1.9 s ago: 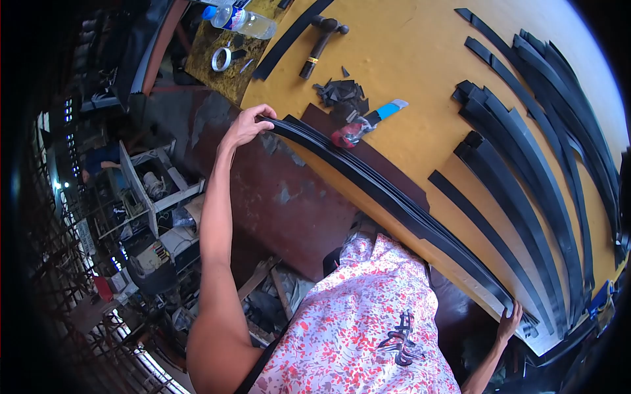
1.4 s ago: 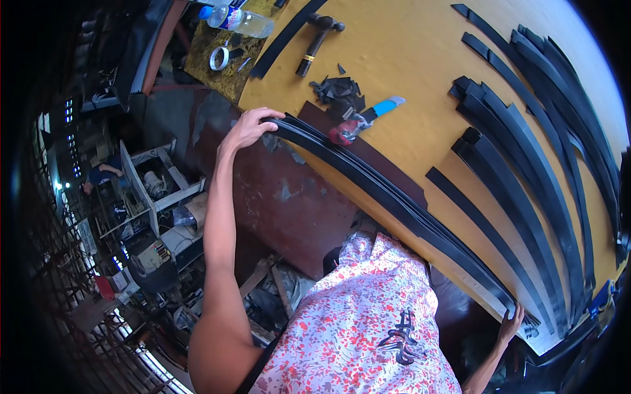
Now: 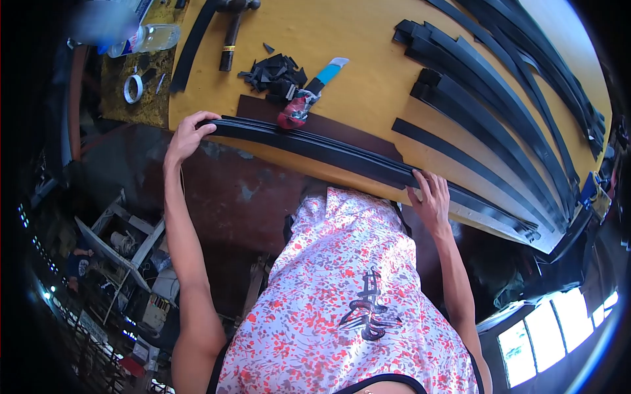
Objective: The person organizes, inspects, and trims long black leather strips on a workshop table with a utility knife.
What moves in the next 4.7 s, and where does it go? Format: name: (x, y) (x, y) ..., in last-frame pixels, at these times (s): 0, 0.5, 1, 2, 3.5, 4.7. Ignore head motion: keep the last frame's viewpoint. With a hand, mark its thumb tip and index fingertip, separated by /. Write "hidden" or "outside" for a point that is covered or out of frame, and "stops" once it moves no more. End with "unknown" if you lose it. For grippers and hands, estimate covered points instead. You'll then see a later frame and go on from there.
bundle of black leather strips: (380, 170) (371, 167) (365, 164) (372, 163) (384, 166) (362, 164)
left hand: (213, 127)/(218, 120) (213, 128)/(217, 120) (222, 130)/(227, 119) (214, 154)/(213, 143) (245, 134)/(240, 119) (231, 129)/(232, 115)
right hand: (412, 188)/(418, 171) (410, 187)/(419, 170) (421, 190)/(428, 174) (418, 191)/(424, 170) (432, 196)/(438, 177) (426, 186)/(431, 170)

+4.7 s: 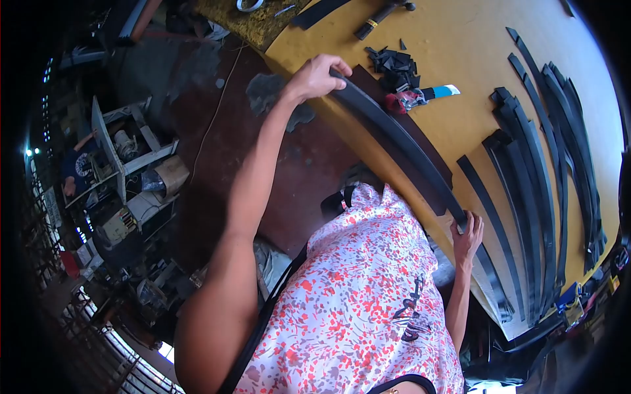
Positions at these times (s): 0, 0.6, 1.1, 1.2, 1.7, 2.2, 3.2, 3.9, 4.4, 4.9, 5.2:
bundle of black leather strips: (429, 175) (434, 176) (421, 163) (422, 165) (417, 167) (443, 206) (446, 202) (448, 222) (439, 234) (440, 236) (430, 219)
left hand: (342, 84)/(348, 74) (368, 89)/(374, 81) (343, 94)/(349, 86) (343, 96)/(347, 89) (340, 96)/(345, 87) (370, 132)/(380, 128) (378, 116)/(389, 116) (361, 105)/(377, 100) (350, 97)/(367, 90) (351, 101)/(370, 93) (376, 129)/(402, 116)
right hand: (458, 222)/(468, 210) (446, 214)/(465, 200) (416, 180)/(431, 168) (415, 183)/(430, 170) (423, 186)/(434, 172) (425, 187)/(437, 175) (455, 204)/(458, 203) (506, 307)/(508, 307) (502, 320)/(506, 318) (501, 319)/(511, 313) (500, 312)/(509, 304)

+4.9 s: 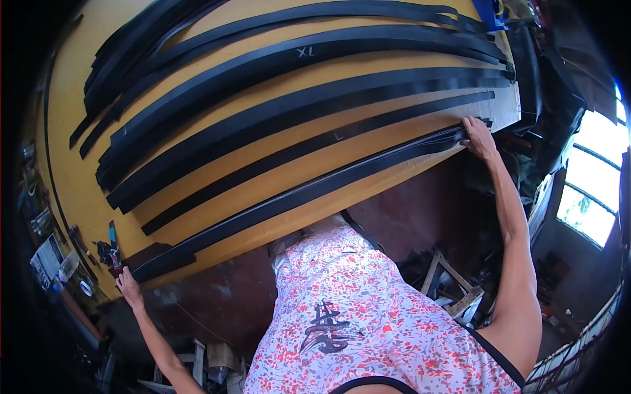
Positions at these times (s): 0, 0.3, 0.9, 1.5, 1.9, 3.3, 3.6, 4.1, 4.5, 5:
bundle of black leather strips: (311, 190) (265, 211) (252, 226) (340, 188) (230, 271) stops
black leather strip marked XL: (306, 52) (306, 52) (306, 52) (306, 52) (306, 52) (382, 141) (370, 151) (312, 169) (239, 257) (260, 242)
left hand: (129, 279)/(125, 266) (135, 283)/(126, 267) (149, 272)/(145, 264) (171, 265)/(168, 253) (237, 89)/(230, 69) (186, 243)/(180, 237) (171, 253)/(166, 248) (147, 258)/(144, 249) (154, 282)/(143, 270) (156, 275)/(149, 263)
right hand: (465, 142)/(462, 123) (445, 145)/(438, 126) (464, 144)/(458, 127) (482, 139)/(478, 122) (445, 107)/(439, 98) (498, 106)/(500, 111) (486, 112)/(491, 116) (482, 97)/(487, 99) (188, 250)/(179, 246) (174, 269)/(162, 260)

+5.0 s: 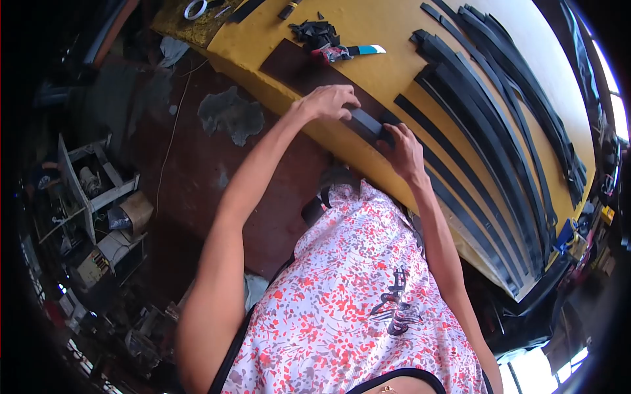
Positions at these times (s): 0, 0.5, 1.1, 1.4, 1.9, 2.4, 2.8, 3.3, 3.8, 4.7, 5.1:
black leather strip marked XL: (463, 215) (469, 203) (465, 190) (468, 196) (467, 193) (462, 190) (492, 245) stops
left hand: (347, 117)/(355, 104) (352, 113)/(365, 102) (347, 111)/(350, 104) (345, 112)/(348, 105) (346, 104)/(351, 96) (346, 99)/(351, 95) (348, 90)/(350, 91) (456, 180)/(456, 178) (499, 262)/(501, 263) (496, 279)/(507, 277) (502, 281)/(509, 278)
right hand: (381, 143)/(386, 127) (388, 145)/(395, 131) (374, 130)/(377, 122) (405, 133)/(409, 125) (401, 134)/(406, 125) (381, 134)/(389, 127) (433, 189)/(451, 176) (480, 275)/(479, 273) (502, 297)/(501, 294) (514, 294)/(512, 295) (516, 295)/(518, 297)

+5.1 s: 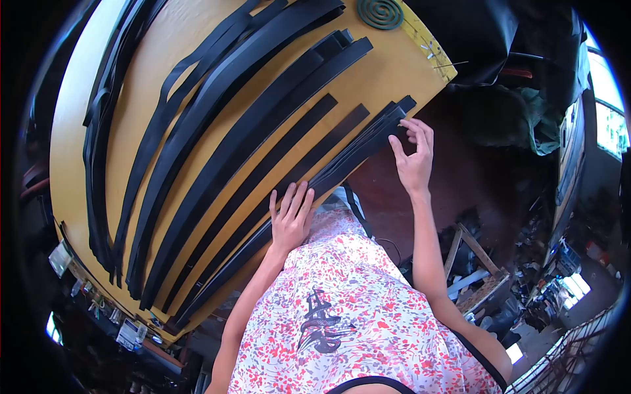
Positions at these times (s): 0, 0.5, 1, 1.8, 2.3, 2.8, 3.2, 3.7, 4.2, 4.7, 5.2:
bundle of black leather strips: (256, 241) (271, 228) (281, 222) (270, 238) (270, 232) (266, 224) (244, 239) (240, 240) (229, 240) (219, 258) (222, 274)
long plain black leather strip: hidden hidden hidden hidden hidden (356, 159) (284, 214) (265, 228) (240, 253) (226, 276) (214, 295)
left hand: (312, 210)/(311, 190) (343, 184)/(335, 162) (370, 156)/(371, 131) (350, 187)/(344, 162) (345, 178)/(335, 166) (339, 156)/(323, 148) (341, 156)/(320, 143) (344, 173)/(335, 164) (270, 252)/(268, 253) (202, 314)/(199, 313) (186, 337)/(184, 336)
right hand: (392, 137)/(406, 121) (390, 134)/(398, 116) (400, 138)/(404, 126) (391, 161)/(389, 148) (405, 124)/(399, 109) (380, 150)/(368, 137) (378, 158)/(359, 151) (373, 146)/(335, 146) (377, 149)/(336, 143) (379, 145)/(339, 137) (382, 145)/(345, 131)

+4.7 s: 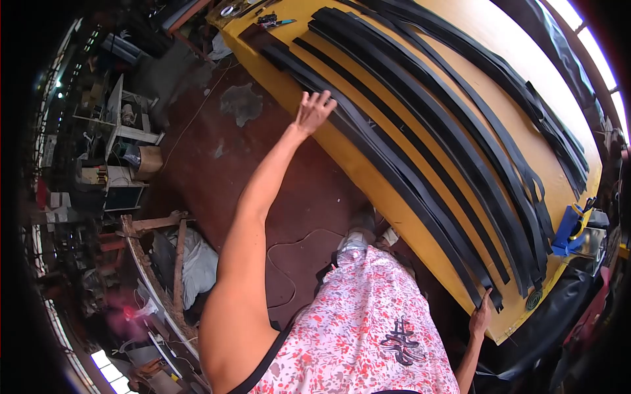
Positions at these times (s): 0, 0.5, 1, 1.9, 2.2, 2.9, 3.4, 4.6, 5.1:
bundle of black leather strips: (394, 161) (369, 153) (369, 153) (369, 153) (369, 153) (369, 153) (369, 153) (369, 153) (364, 153)
long plain black leather strip: (380, 164) (344, 135) (337, 124) (455, 90) (476, 122) (449, 104) (434, 82) stops
left hand: (329, 107)/(330, 104) (266, 57)/(268, 55) (250, 32)/(255, 28) outside outside outside (301, 45)/(289, 39) (334, 97)/(341, 89) (350, 135)/(363, 127)
right hand: (479, 310)/(492, 287) (479, 312)/(491, 289) (478, 315)/(490, 292) (556, 272)/(557, 266) (559, 261)/(560, 253) (545, 264)/(552, 247) (430, 181)/(434, 173) (403, 188)/(416, 172) (403, 188)/(414, 177)

